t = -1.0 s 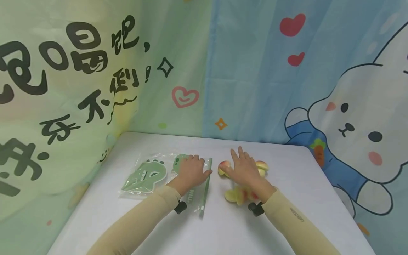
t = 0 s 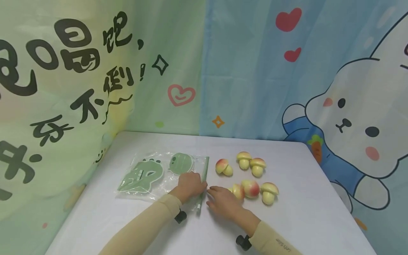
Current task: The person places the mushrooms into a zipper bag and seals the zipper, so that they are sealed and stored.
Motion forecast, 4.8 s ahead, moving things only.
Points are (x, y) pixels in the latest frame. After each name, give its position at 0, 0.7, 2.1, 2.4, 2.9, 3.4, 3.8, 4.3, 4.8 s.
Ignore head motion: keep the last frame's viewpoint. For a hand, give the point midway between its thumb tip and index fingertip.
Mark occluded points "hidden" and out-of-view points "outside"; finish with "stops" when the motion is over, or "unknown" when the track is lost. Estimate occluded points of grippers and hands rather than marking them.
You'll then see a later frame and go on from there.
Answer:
yellow toy mushroom with red cap: (236, 192) (236, 192) (236, 192) (236, 192) (232, 193) (227, 185) (221, 182) (205, 180) (202, 179)
left hand: (206, 182) (199, 178) (191, 173) (190, 171) (191, 170) (191, 170) (192, 174) (196, 176) (198, 178)
right hand: (213, 194) (209, 194) (217, 184) (231, 184) (238, 190) (234, 183) (228, 181) (212, 178) (207, 177)

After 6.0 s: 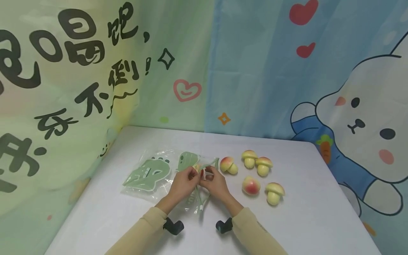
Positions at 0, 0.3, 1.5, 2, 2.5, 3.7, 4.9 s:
yellow toy mushroom with red cap: (251, 186) (251, 186) (249, 186) (249, 184) (251, 184) (211, 185) (199, 183)
right hand: (207, 173) (213, 172) (252, 182) (250, 181) (253, 180) (218, 182) (204, 180)

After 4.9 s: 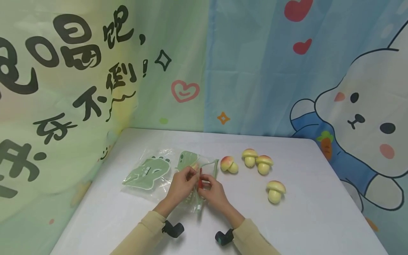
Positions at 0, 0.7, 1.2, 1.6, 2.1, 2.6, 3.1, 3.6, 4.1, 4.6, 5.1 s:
yellow toy mushroom with red cap: (275, 191) (275, 191) (275, 191) (275, 191) (275, 191) (275, 191) (274, 190) (263, 190) (243, 185) (218, 183) (210, 184)
right hand: (204, 180) (208, 182) (225, 179) (254, 170) (274, 175) (279, 181) (278, 183) (268, 183) (248, 177) (224, 177) (218, 180)

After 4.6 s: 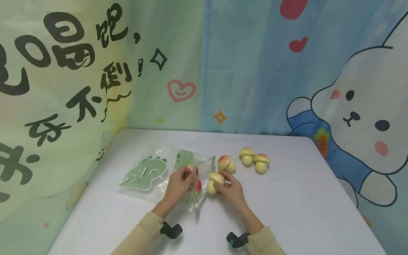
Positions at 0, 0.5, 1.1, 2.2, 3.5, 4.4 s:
yellow toy mushroom with red cap: (215, 183) (207, 184) (200, 183) stops
right hand: (222, 176) (216, 179) (205, 182) (230, 166) (228, 159) (227, 164)

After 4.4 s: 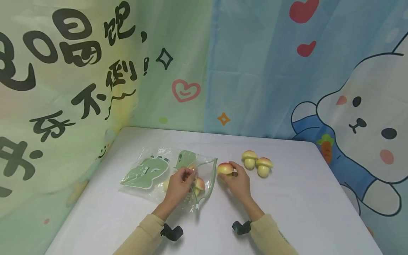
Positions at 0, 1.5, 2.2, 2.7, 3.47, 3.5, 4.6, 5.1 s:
yellow toy mushroom with red cap: (225, 170) (204, 175) (201, 175) (196, 174) stops
right hand: (229, 167) (213, 173) (208, 173) (213, 173) (261, 166) (262, 166) (268, 163) (268, 163)

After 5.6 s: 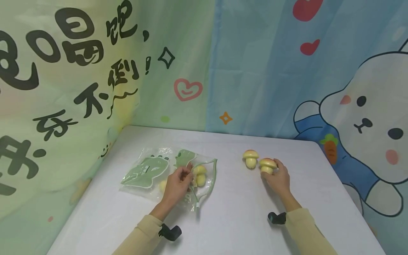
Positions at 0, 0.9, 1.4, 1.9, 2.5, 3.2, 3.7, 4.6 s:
yellow toy mushroom with red cap: (267, 167) (234, 178) (217, 184) (210, 182) (206, 183) (202, 181) stops
right hand: (273, 164) (240, 176) (223, 183) (216, 181) (212, 181) (207, 178) (207, 179) (233, 174)

